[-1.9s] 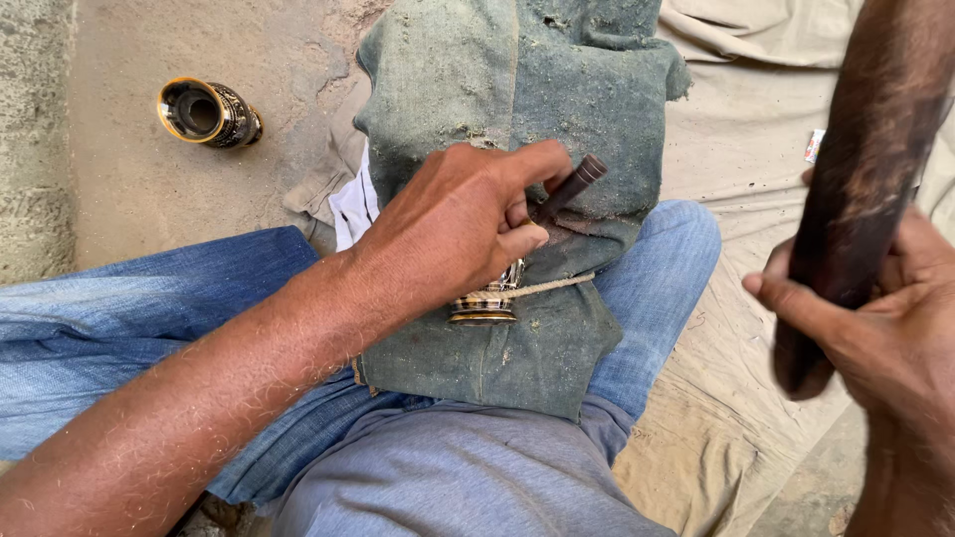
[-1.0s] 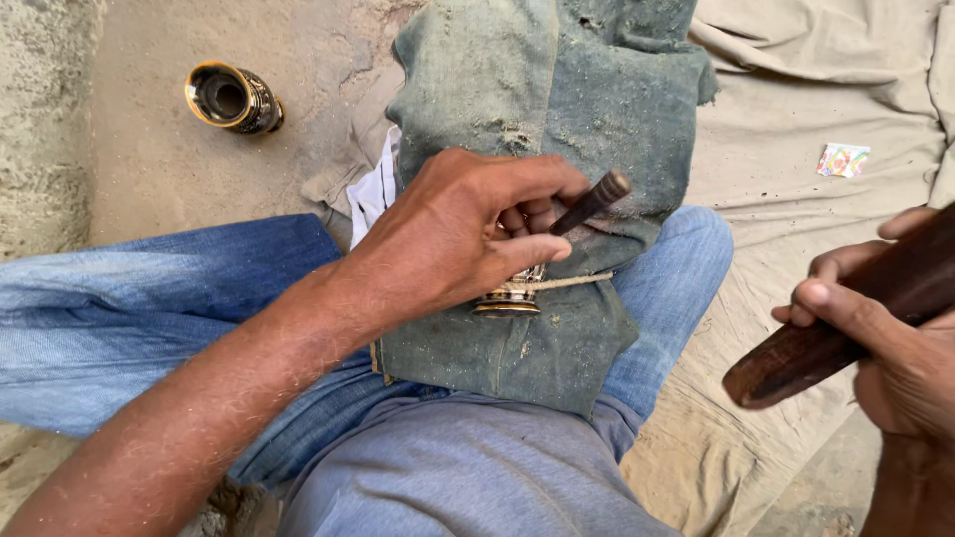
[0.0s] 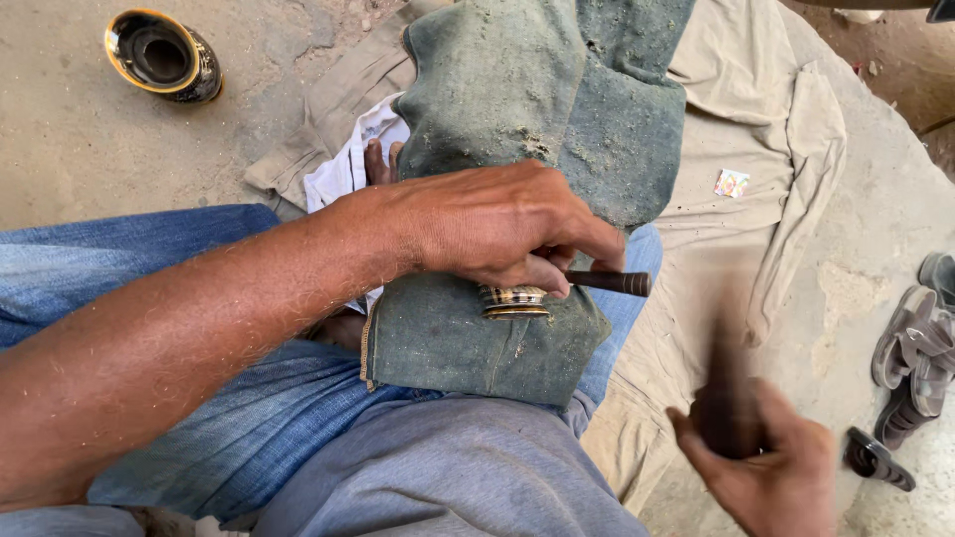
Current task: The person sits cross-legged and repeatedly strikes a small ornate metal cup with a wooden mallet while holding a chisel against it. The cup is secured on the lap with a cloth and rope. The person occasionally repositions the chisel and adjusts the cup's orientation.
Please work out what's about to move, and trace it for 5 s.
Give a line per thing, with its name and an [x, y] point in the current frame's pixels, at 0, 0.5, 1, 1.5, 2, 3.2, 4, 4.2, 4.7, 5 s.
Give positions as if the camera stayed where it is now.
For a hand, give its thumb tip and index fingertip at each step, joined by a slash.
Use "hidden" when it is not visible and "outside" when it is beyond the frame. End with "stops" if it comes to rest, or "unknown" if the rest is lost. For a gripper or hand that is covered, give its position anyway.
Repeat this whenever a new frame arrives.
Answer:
dark wooden mallet stick: [728, 365] [852, 406] [771, 299] [724, 286] [758, 276] [715, 290] [584, 237] [579, 258] [822, 207] [729, 70]
dark metal chisel: [597, 279] [596, 250] [595, 248] [596, 244] [597, 244] [592, 259] [458, 228] [464, 225] [508, 172] [511, 172]
ornate black and gold metal cup: [515, 286] [515, 286] [515, 286] [515, 286] [515, 286] [515, 286] [505, 249] [509, 251] [522, 256] [522, 256]
left hand: [563, 306]/[597, 267] [567, 287]/[602, 235] [564, 286]/[605, 233] [568, 281]/[609, 221] [570, 282]/[618, 227] [571, 282]/[623, 233] [450, 268]/[455, 208] [457, 267]/[459, 204] [529, 208]/[511, 177] [528, 212]/[504, 177]
right hand: [677, 414]/[703, 406] [731, 397]/[786, 367] [740, 353]/[766, 318] [743, 346]/[762, 315] [744, 337]/[767, 308] [720, 331]/[731, 316] [538, 336]/[554, 257] [539, 344]/[557, 320] [727, 273]/[783, 191] [789, 152]/[809, 90]

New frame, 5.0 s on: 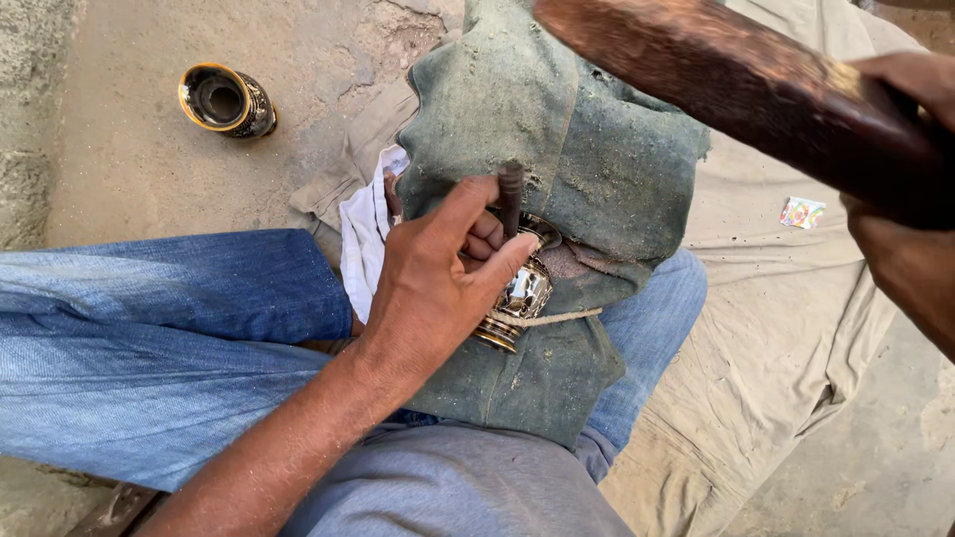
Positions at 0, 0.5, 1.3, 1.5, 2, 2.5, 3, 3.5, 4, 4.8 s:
dark wooden mallet stick: [761, 92] [813, 69] [683, 110] [678, 144] [704, 90] [684, 110] [821, 89] [757, 164] [861, 145] [744, 208]
dark metal chisel: [509, 204] [504, 203] [508, 202] [510, 202] [514, 204] [516, 206] [508, 199] [539, 217] [545, 219] [551, 221]
left hand: [526, 245]/[501, 209] [524, 243]/[506, 203] [522, 240]/[506, 189] [521, 244]/[506, 189] [524, 246]/[514, 189] [524, 246]/[512, 194] [524, 248]/[512, 188] [538, 267]/[535, 199] [545, 268]/[544, 199] [546, 264]/[550, 196]
right hand: [841, 183]/[858, 113] [791, 156]/[777, 81] [760, 171]/[745, 84] [758, 180]/[713, 101] [718, 164]/[697, 77] [752, 173]/[727, 104] [769, 169]/[767, 126] [822, 273]/[836, 193] [832, 242]/[848, 194] [835, 291]/[824, 240]

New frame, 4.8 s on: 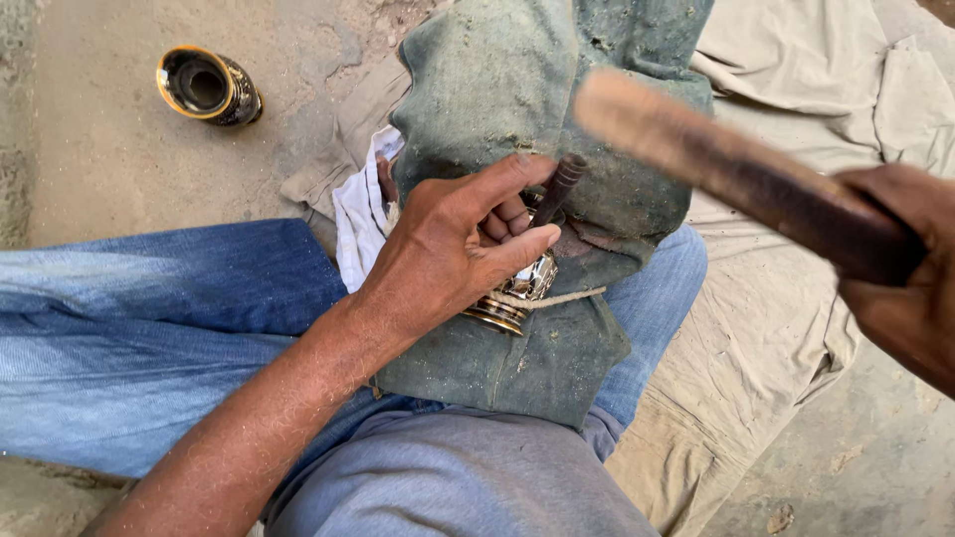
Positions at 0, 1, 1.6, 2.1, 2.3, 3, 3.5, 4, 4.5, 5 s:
dark wooden mallet stick: [749, 176] [886, 124] [860, 145] [942, 218] [935, 227] [917, 306] [910, 315] [797, 290] [768, 285] [774, 263]
dark metal chisel: [554, 195] [561, 196] [559, 205] [569, 212] [569, 214] [552, 185] [592, 243] [593, 249] [593, 239] [593, 231]
left hand: [550, 241]/[552, 169] [552, 242]/[559, 169] [553, 255]/[566, 181] [557, 259]/[576, 180] [558, 262]/[578, 183] [557, 249]/[562, 166] [563, 287]/[603, 218] [560, 288]/[601, 227] [567, 281]/[608, 216] [568, 276]/[610, 206]
right hand: [843, 257]/[832, 205] [831, 249]/[834, 209] [829, 270]/[842, 261] [844, 268]/[869, 255] [835, 283]/[860, 271] [821, 295]/[869, 266] [773, 352]/[821, 319] [755, 382]/[790, 352] [780, 391]/[816, 368] [770, 350]/[810, 333]

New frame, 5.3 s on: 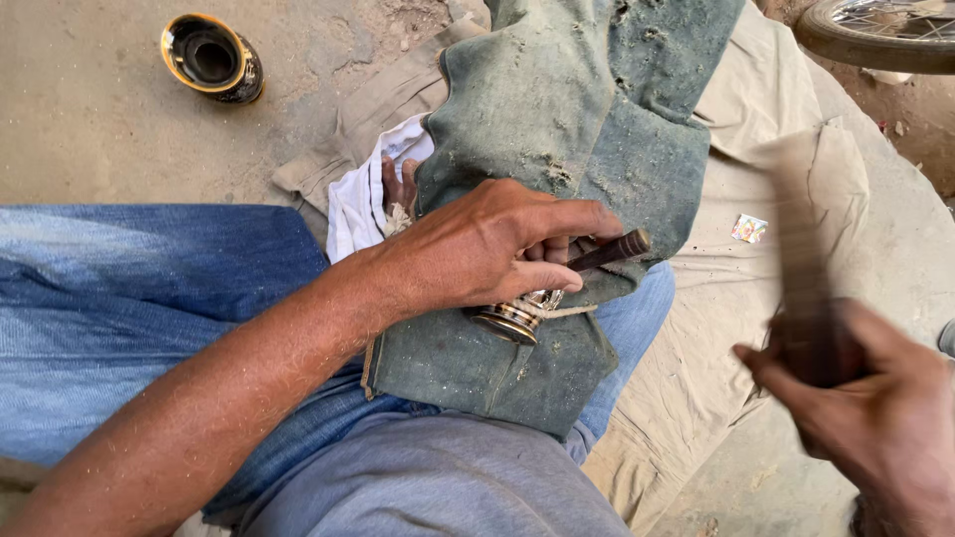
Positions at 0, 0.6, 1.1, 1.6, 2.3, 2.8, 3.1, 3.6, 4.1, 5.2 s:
dark wooden mallet stick: [804, 268] [760, 298] [760, 285] [851, 262] [908, 272] [896, 218] [770, 284] [843, 250] [946, 287] [861, 236]
dark metal chisel: [603, 254] [601, 251] [602, 252] [604, 254] [588, 248] [592, 253] [594, 250] [596, 249] [597, 250] [591, 236]
left hand: [576, 290]/[619, 232] [576, 285]/[621, 221] [574, 292]/[624, 223] [579, 295]/[632, 225] [566, 290]/[594, 232] [568, 293]/[603, 237] [573, 292]/[610, 229] [571, 290]/[612, 225] [573, 289]/[618, 222] [572, 280]/[599, 222]
right hand: [750, 359]/[786, 338] [769, 402]/[791, 374] [753, 367]/[799, 358] [781, 356]/[811, 339] [782, 356]/[821, 318] [799, 335]/[828, 298] [824, 370]/[826, 332] [817, 345]/[851, 308] [818, 334]/[852, 311] [830, 346]/[862, 309]

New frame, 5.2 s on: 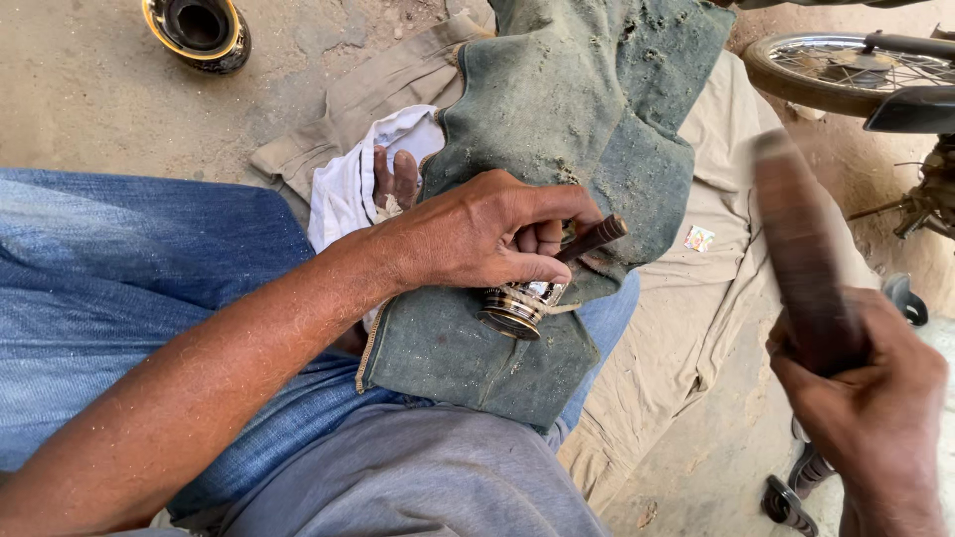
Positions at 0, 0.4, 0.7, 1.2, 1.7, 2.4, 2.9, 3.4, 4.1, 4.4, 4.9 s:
dark wooden mallet stick: [804, 254] [875, 337] [858, 340] [757, 137] [815, 150] [732, 330] [698, 326] [711, 324] [709, 304] [741, 308] [725, 282]
dark metal chisel: [585, 242] [590, 271] [575, 203] [547, 200] [559, 209] [601, 276] [602, 281] [602, 279] [604, 270] [607, 267] [604, 262]
left hand: [565, 283]/[594, 229] [563, 301]/[602, 254] [572, 250]/[574, 197] [553, 243]/[541, 208] [558, 252]/[549, 213] [571, 299]/[609, 260] [571, 307]/[614, 270] [571, 303]/[611, 268] [577, 297]/[618, 259] [582, 295]/[623, 254] [576, 291]/[617, 248]
right hand: [776, 348]/[803, 316] [774, 337]/[800, 327] [767, 339]/[810, 316] [778, 241]/[785, 206] [751, 213]/[754, 169] [640, 362]/[668, 350] [629, 372]/[651, 348] [639, 374]/[652, 356] [649, 356]/[674, 327] [661, 354]/[691, 329] [665, 345]/[690, 323]

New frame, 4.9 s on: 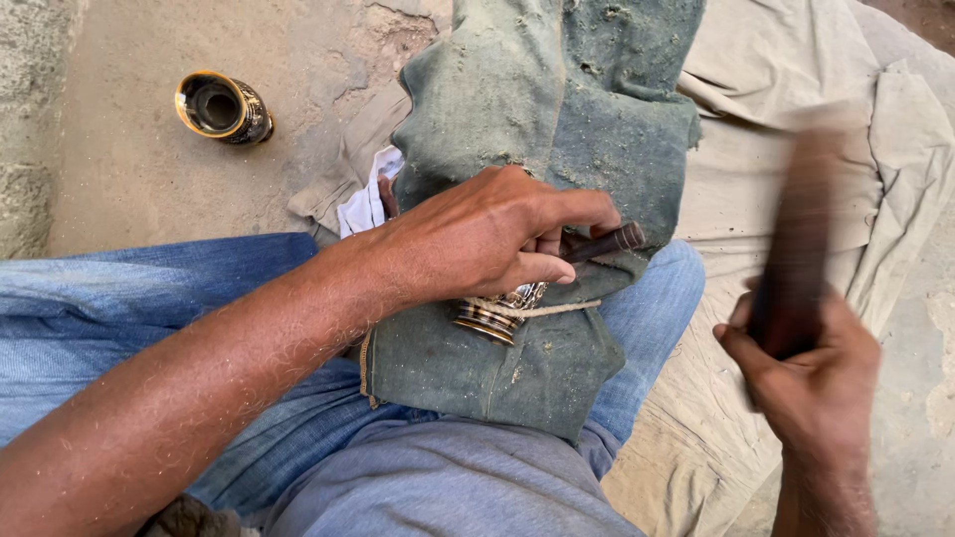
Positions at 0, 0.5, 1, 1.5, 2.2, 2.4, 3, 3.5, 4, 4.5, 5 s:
dark wooden mallet stick: [800, 246] [826, 232] [862, 283] [864, 198] [778, 136] [840, 141] [898, 186] [831, 135] [730, 207] [888, 212] [764, 156]
dark metal chisel: [598, 246] [596, 247] [595, 248] [566, 191] [580, 206] [578, 197] [572, 191] [574, 191] [573, 191] [572, 191] [556, 191]
left hand: [571, 283]/[612, 228] [569, 284]/[612, 231] [569, 286]/[616, 228] [556, 236]/[553, 193] [558, 254]/[576, 197] [554, 244]/[577, 189] [554, 235]/[571, 175] [556, 236]/[573, 175] [550, 236]/[571, 171] [552, 236]/[570, 176] [550, 230]/[562, 176]
right hand: [729, 333]/[757, 303] [727, 321]/[757, 282] [745, 331]/[783, 295] [743, 301]/[781, 265] [735, 261]/[760, 225] [762, 235]/[798, 189] [801, 226]/[861, 160] [776, 260]/[809, 224] [778, 297]/[778, 236] [793, 228]/[868, 170] [792, 275]/[818, 216]

